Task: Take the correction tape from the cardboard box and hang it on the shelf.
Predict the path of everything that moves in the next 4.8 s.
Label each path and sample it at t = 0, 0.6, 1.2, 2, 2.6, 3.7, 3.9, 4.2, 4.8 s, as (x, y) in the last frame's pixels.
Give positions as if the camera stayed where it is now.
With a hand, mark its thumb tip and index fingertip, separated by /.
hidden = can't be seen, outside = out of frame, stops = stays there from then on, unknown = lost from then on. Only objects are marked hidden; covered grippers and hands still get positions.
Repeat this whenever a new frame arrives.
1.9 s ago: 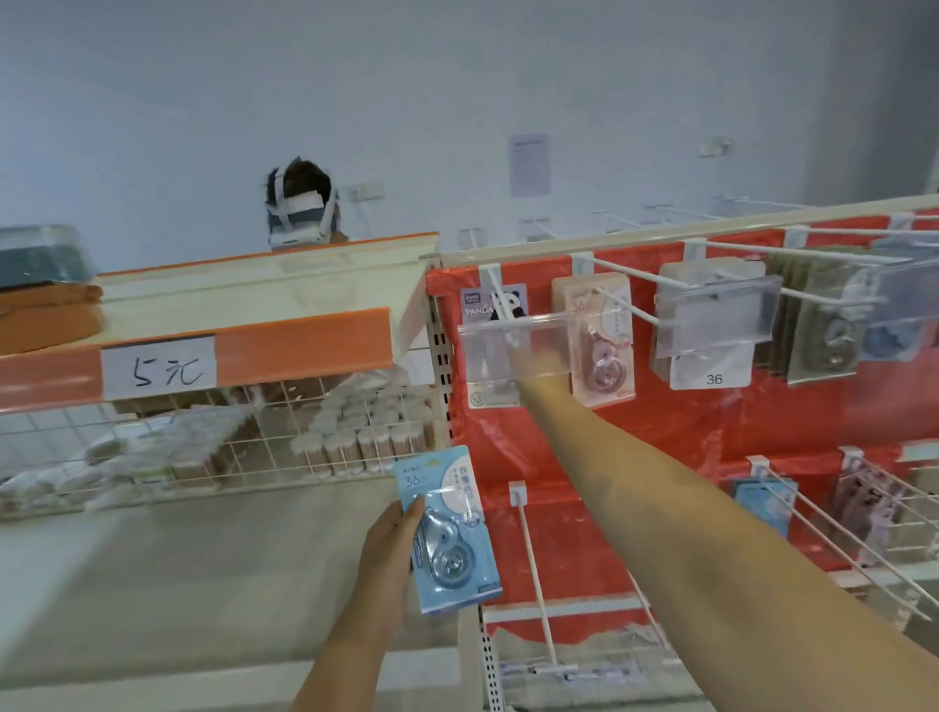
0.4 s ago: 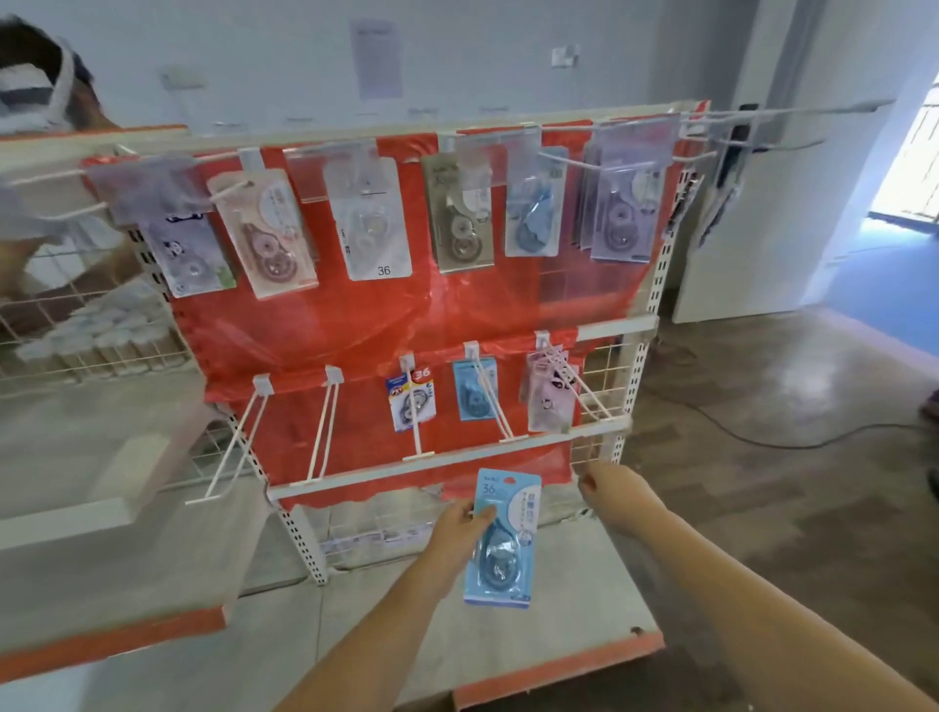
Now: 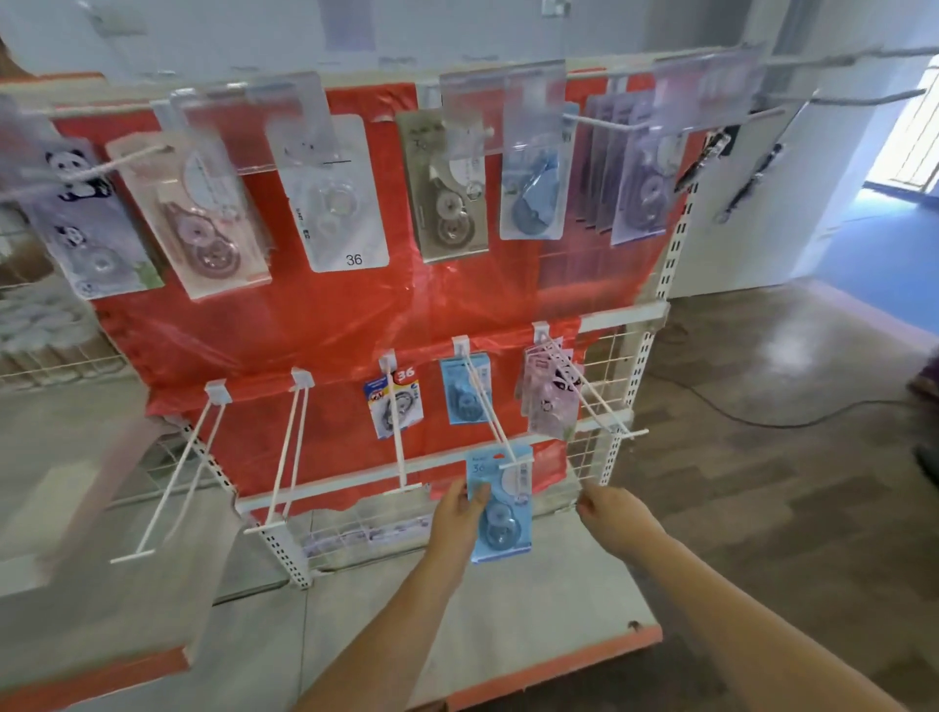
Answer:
light blue correction tape pack: (500, 504) (483, 441) (466, 395) stops
left hand: (489, 484)/(489, 483) (471, 426)/(470, 436) (463, 410)/(456, 416) (324, 648)/(327, 644) outside outside outside outside outside
right hand: (583, 499)/(587, 511) (559, 491)/(564, 502) (559, 528)/(556, 534) (474, 627)/(466, 619) outside outside outside outside outside

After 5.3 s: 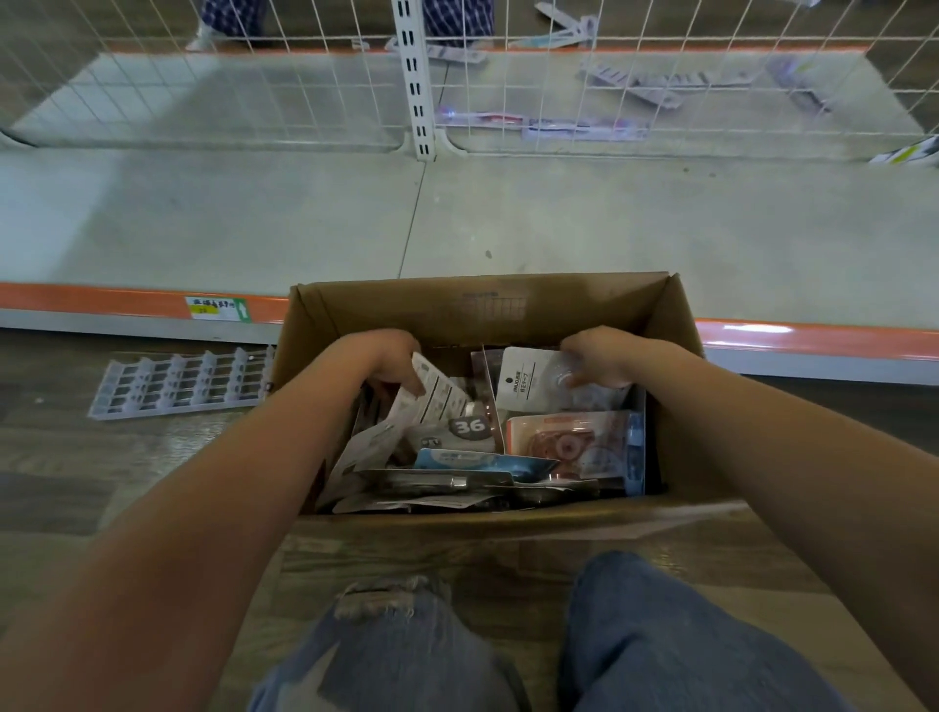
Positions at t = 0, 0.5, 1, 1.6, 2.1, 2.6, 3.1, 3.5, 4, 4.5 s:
white correction tape pack: (558, 380) (563, 381) (564, 384) (564, 378) (578, 256) hidden hidden hidden hidden hidden
pink 30m correction tape pack: (425, 393) (456, 385) (488, 396) (491, 405) (422, 299) hidden hidden hidden hidden hidden
left hand: (421, 389)/(421, 373) (448, 349)/(462, 382) (478, 419)/(490, 358) (481, 413)/(487, 372) (420, 274)/(429, 276) unknown
right hand: (560, 381)/(562, 364) (557, 379)/(567, 366) (557, 378)/(563, 363) (554, 374)/(564, 368) (577, 247)/(567, 253) unknown

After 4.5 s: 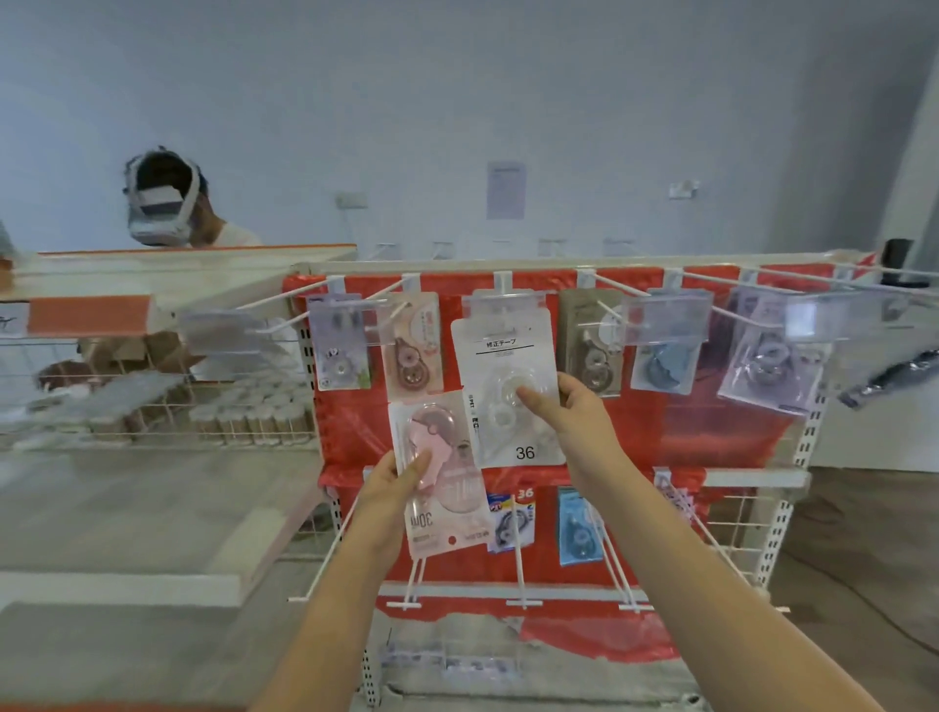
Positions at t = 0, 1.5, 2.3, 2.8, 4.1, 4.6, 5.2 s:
white correction tape pack: (509, 388) (504, 350) stops
pink 30m correction tape pack: (440, 473) (418, 482) (460, 443) (446, 461) (488, 612) (537, 623) (826, 677)
left hand: (432, 454)/(431, 445) (415, 458)/(422, 450) (416, 486)/(423, 475) (407, 462)/(410, 457) (476, 584)/(485, 581) (530, 584)/(539, 585) (796, 628)/(812, 634)
right hand: (514, 386)/(519, 381) (466, 421)/(467, 432) (498, 417)/(506, 412) (476, 454)/(494, 442) (602, 575)/(597, 566) (661, 611)/(657, 600) outside

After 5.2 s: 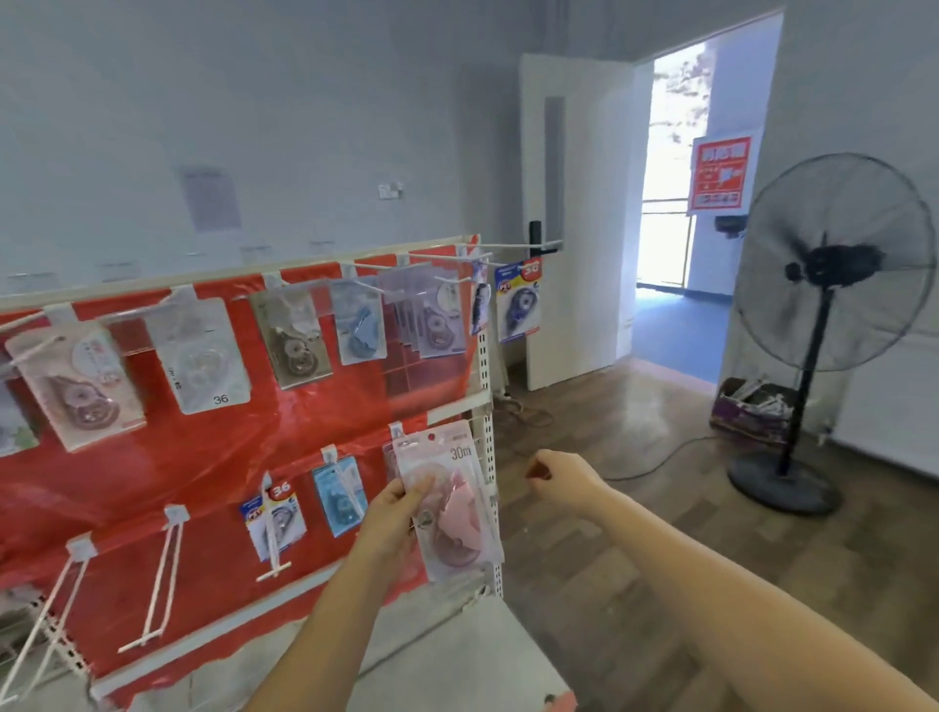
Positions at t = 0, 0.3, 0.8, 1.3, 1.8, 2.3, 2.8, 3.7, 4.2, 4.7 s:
pink 30m correction tape pack: (448, 499) (389, 527) (239, 711) outside (178, 700) (176, 710) (189, 686) (194, 606) (191, 578) (188, 552)
left hand: (429, 479)/(438, 479) (372, 508)/(380, 505) (209, 698)/(222, 691) outside (157, 679)/(170, 683) (161, 696)/(172, 695) (172, 668)/(182, 668) (163, 608)/(175, 608) unknown
right hand: (535, 479)/(529, 476) (486, 470)/(479, 467) (337, 626)/(330, 623) (275, 690)/(273, 693) (254, 706)/(252, 710) outside outside (253, 686)/(245, 698) (266, 673)/(261, 681) outside

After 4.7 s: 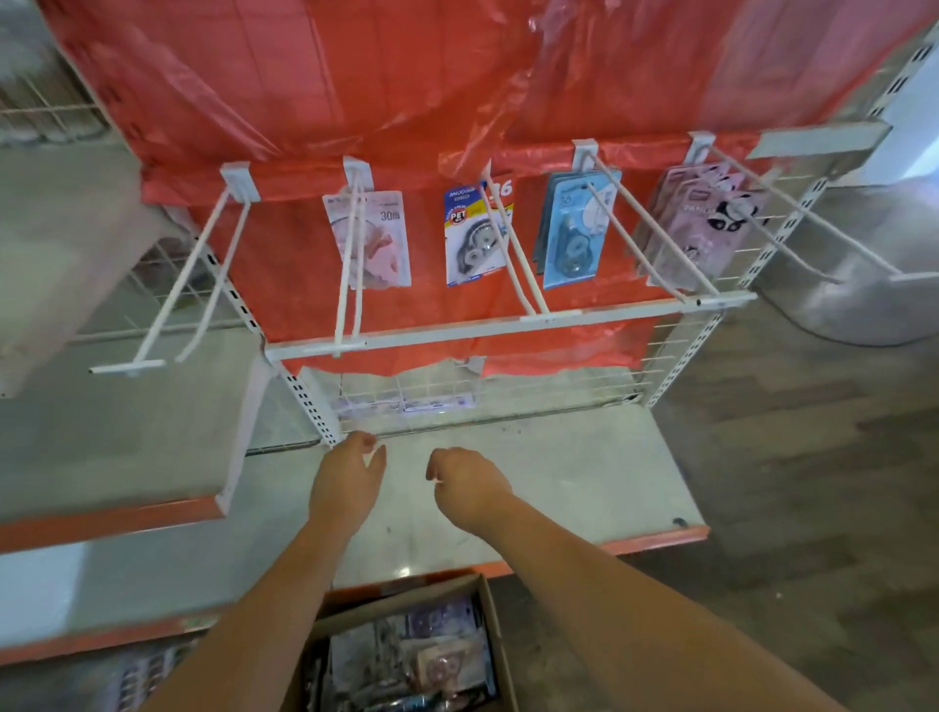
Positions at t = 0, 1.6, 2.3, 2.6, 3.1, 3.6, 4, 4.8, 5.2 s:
peach correction tape pack: (448, 664) hidden (459, 627) (457, 622) (457, 594) (448, 578) (452, 577) (440, 626) (443, 619)

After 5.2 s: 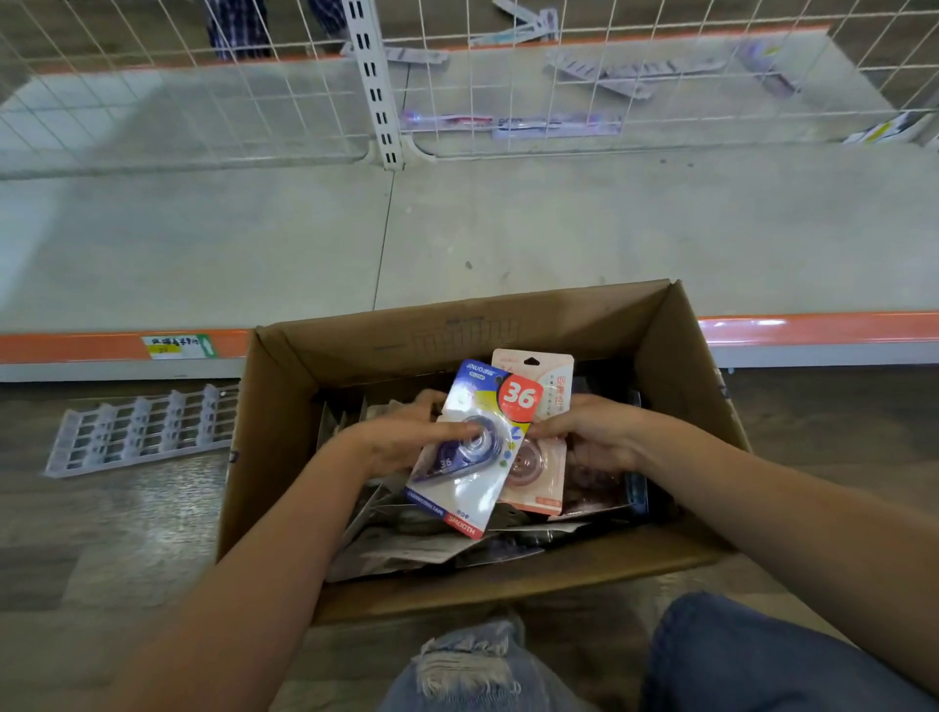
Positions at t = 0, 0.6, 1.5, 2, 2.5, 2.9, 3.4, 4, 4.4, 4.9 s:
blue and yellow 36 correction tape pack: (474, 448) (435, 372) hidden hidden hidden hidden hidden hidden hidden hidden
peach correction tape pack: (534, 432) (536, 350) hidden hidden hidden hidden hidden hidden hidden hidden
left hand: (484, 429)/(466, 410) (451, 342)/(459, 347) unknown
right hand: (522, 436)/(511, 416) (533, 346)/(511, 340) unknown

